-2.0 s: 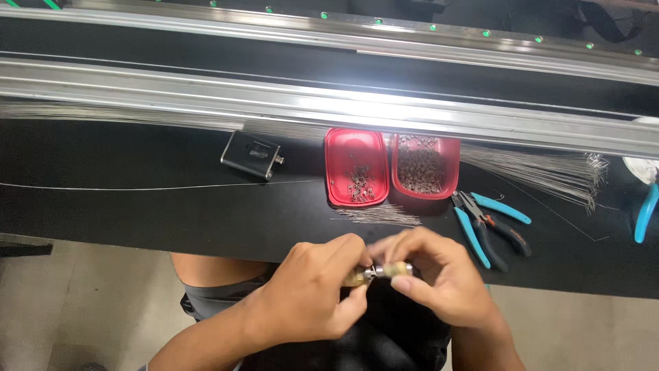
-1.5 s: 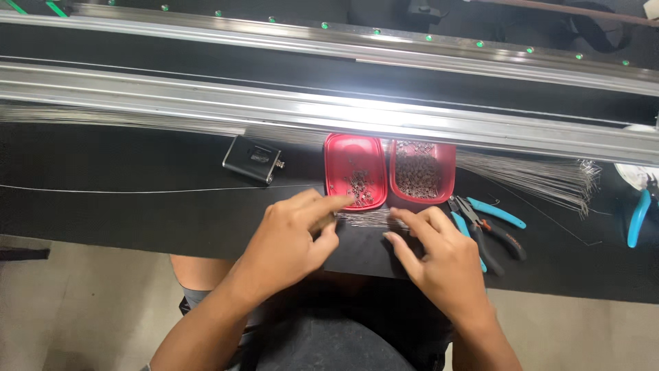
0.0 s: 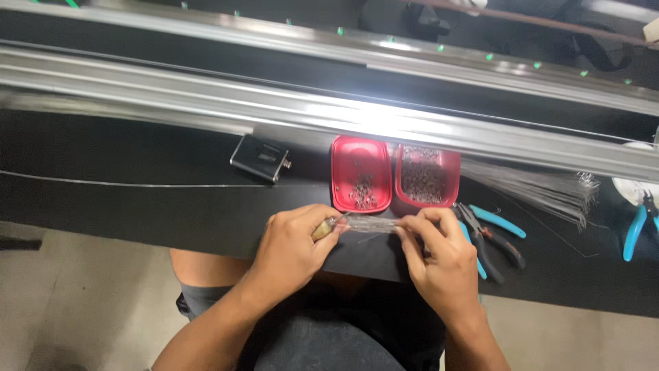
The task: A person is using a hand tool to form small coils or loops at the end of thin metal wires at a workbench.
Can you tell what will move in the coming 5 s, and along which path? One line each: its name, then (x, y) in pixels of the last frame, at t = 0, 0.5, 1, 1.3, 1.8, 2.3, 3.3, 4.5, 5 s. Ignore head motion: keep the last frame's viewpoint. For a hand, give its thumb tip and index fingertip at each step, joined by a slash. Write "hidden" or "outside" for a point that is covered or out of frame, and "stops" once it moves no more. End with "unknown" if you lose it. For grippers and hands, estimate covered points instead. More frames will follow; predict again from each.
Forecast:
wooden-handled coiling tool with metal rod: (324, 229) (314, 229) (342, 268) (345, 285) (353, 298) (345, 287) (340, 280) (354, 289) (357, 287)
wooden-handled winding sleeve with metal tip: hidden hidden (442, 267) (415, 275) (411, 275) (414, 256) (403, 258) (391, 283) (391, 286)
short thin metal wire: hidden hidden (389, 257) (383, 260) (380, 261) (375, 272) (366, 288) (377, 318) (376, 290)
left hand: (346, 227)/(340, 225) (342, 232)/(335, 216) (353, 280)/(350, 265) (355, 301)/(355, 280) (359, 310)/(361, 289) (352, 302)/(361, 283) (349, 296)/(356, 282) (356, 297)/(358, 295) (363, 301)/(371, 270)
right hand: (400, 229)/(399, 224) (390, 225)/(390, 222) (407, 245)/(403, 251) (379, 267)/(379, 272) (375, 267)/(379, 280) (405, 268)/(397, 246) (395, 263)/(386, 229) (402, 281)/(394, 283) (395, 281)/(392, 290)

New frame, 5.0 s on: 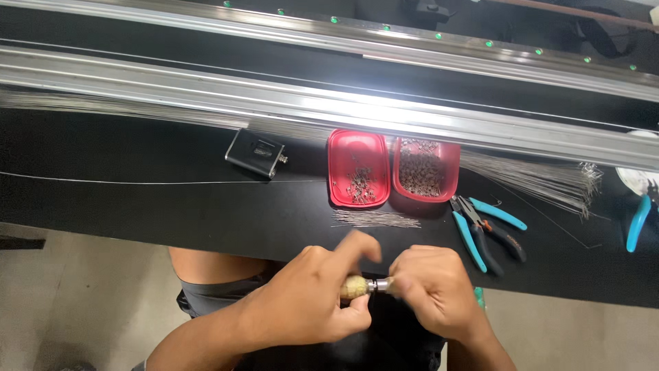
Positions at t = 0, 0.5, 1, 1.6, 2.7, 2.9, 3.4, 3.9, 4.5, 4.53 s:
wooden-handled coiling tool with metal rod: (354, 286) (357, 286) (355, 280) (318, 212) (347, 276) (351, 284) (351, 282) (351, 283) (366, 310) (361, 309)
wooden-handled winding sleeve with metal tip: (389, 284) (393, 278) (412, 272) hidden hidden (414, 273) hidden hidden hidden hidden
short thin metal wire: hidden hidden hidden hidden (417, 251) (384, 244) (399, 244) (381, 248) (380, 267) (372, 268)
left hand: (360, 300)/(369, 268) (361, 298)/(360, 292) (356, 290)/(360, 270) (329, 223)/(340, 184) (357, 291)/(355, 274) (363, 300)/(361, 279) (367, 299)/(359, 274) (366, 299)/(359, 274) (362, 309)/(366, 309) (360, 308)/(366, 302)
right hand: (393, 280)/(391, 288) (399, 285)/(385, 270) (413, 279)/(410, 265) (387, 223)/(392, 219) (407, 261)/(401, 263) (378, 267)/(377, 274) (385, 270)/(385, 272) (378, 274)/(377, 278) (378, 265)/(382, 270) (381, 262)/(382, 266)

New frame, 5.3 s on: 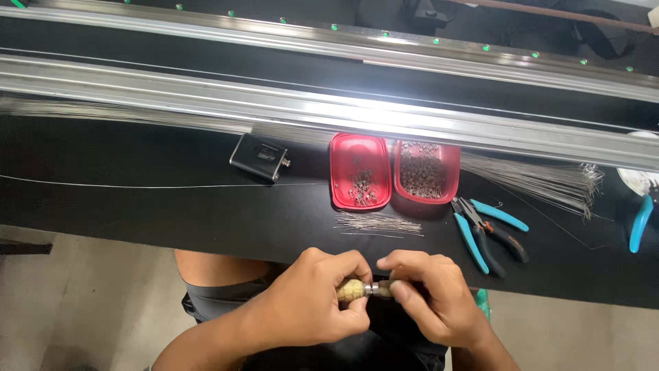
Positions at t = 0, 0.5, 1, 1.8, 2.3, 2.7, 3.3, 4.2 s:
wooden-handled coiling tool with metal rod: (351, 291) (355, 292) (354, 287) (356, 284) (327, 216) (332, 259) (350, 293) (345, 289)
wooden-handled winding sleeve with metal tip: (387, 289) (388, 289) (390, 283) (413, 275) (413, 278) (413, 280) (412, 283) (410, 296)
short thin metal wire: (371, 292) (376, 314) (376, 292) (376, 283) hidden hidden hidden hidden
short thin metal wire: hidden hidden hidden hidden hidden hidden (385, 262) (370, 293)
left hand: (359, 304)/(363, 282) (359, 303)/(366, 276) (358, 299)/(362, 285) (359, 293)/(363, 274) (333, 226)/(358, 185) (340, 268)/(340, 254) (362, 309)/(358, 286) (354, 303)/(361, 291)
right hand: (394, 287)/(382, 269) (393, 282)/(392, 294) (387, 293)/(386, 268) (415, 282)/(419, 271) (390, 236)/(393, 220) (406, 227)/(403, 224) (375, 282)/(377, 289) (407, 301)/(410, 296)

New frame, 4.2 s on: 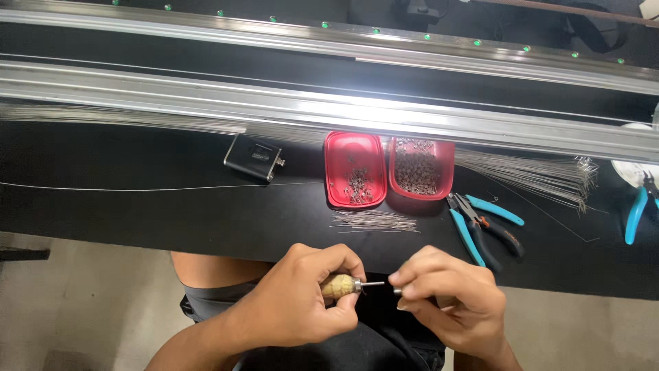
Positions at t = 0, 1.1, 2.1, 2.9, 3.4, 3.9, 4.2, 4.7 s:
wooden-handled coiling tool with metal rod: (339, 286) (354, 300) (354, 292) (330, 245) (303, 221) (325, 260) (341, 283) (359, 301)
wooden-handled winding sleeve with metal tip: (404, 292) (392, 294) (390, 284) (441, 239) (437, 248) (433, 257) (409, 271) (399, 278)
short thin metal wire: (364, 291) (372, 298) (374, 300) hidden hidden hidden hidden hidden
short thin metal wire: hidden hidden hidden hidden hidden hidden (383, 252) (377, 266)
left hand: (348, 300)/(355, 288) (357, 308)/(371, 298) (357, 302)/(369, 291) (338, 255)/(344, 238) (318, 228)/(324, 187) (338, 270)/(334, 257) (352, 299)/(350, 278) (360, 308)/(382, 282)
right hand: (401, 297)/(403, 292) (413, 295)/(391, 289) (405, 278)/(398, 285) (427, 248)/(419, 238) (381, 225)/(384, 222) (403, 235)/(403, 239) (372, 268)/(375, 277) (375, 263)/(379, 273)

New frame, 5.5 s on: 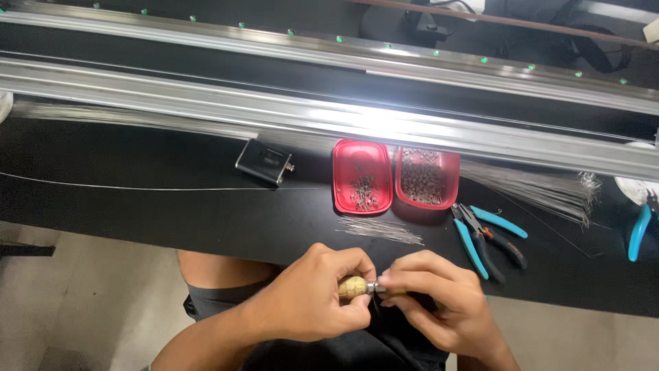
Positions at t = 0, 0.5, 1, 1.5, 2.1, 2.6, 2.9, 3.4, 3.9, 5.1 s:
wooden-handled coiling tool with metal rod: (353, 288) (364, 291) (359, 285) (355, 288) (346, 271) (333, 216) (326, 227) (343, 256) (349, 270) (340, 274)
wooden-handled winding sleeve with metal tip: (389, 289) (399, 286) (394, 285) (391, 284) (421, 257) (429, 260) (433, 262) (440, 265) (408, 264) (396, 274)
short thin metal wire: (375, 299) (389, 317) (380, 302) (377, 292) hidden hidden hidden hidden hidden hidden
short thin metal wire: hidden hidden hidden hidden hidden hidden hidden (422, 227) (389, 242) (364, 287)
left hand: (360, 302)/(367, 291) (368, 301)/(364, 297) (367, 298)/(374, 269) (358, 299)/(364, 294) (353, 282)/(354, 257) (338, 223)/(364, 195) (339, 235)/(340, 209) (354, 270)/(351, 253) (364, 285)/(356, 262) (349, 292)/(356, 282)
right hand: (398, 289)/(386, 277) (403, 284)/(394, 281) (397, 277)/(394, 286) (398, 284)/(387, 278) (416, 263)/(420, 255) (391, 239)/(392, 222) (392, 226)/(393, 221) (403, 251)/(401, 252) (375, 266)/(380, 274) (397, 281)/(391, 270)

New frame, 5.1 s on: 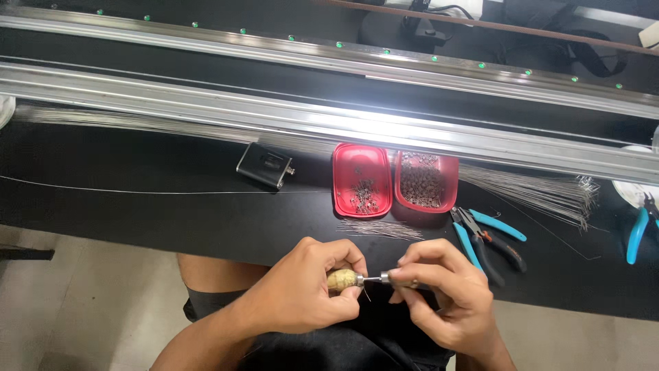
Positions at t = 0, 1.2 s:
wooden-handled coiling tool with metal rod: (343, 279) (358, 293)
short thin metal wire: (367, 292) (383, 301)
left hand: (351, 297)/(358, 286) (364, 303)/(377, 293)

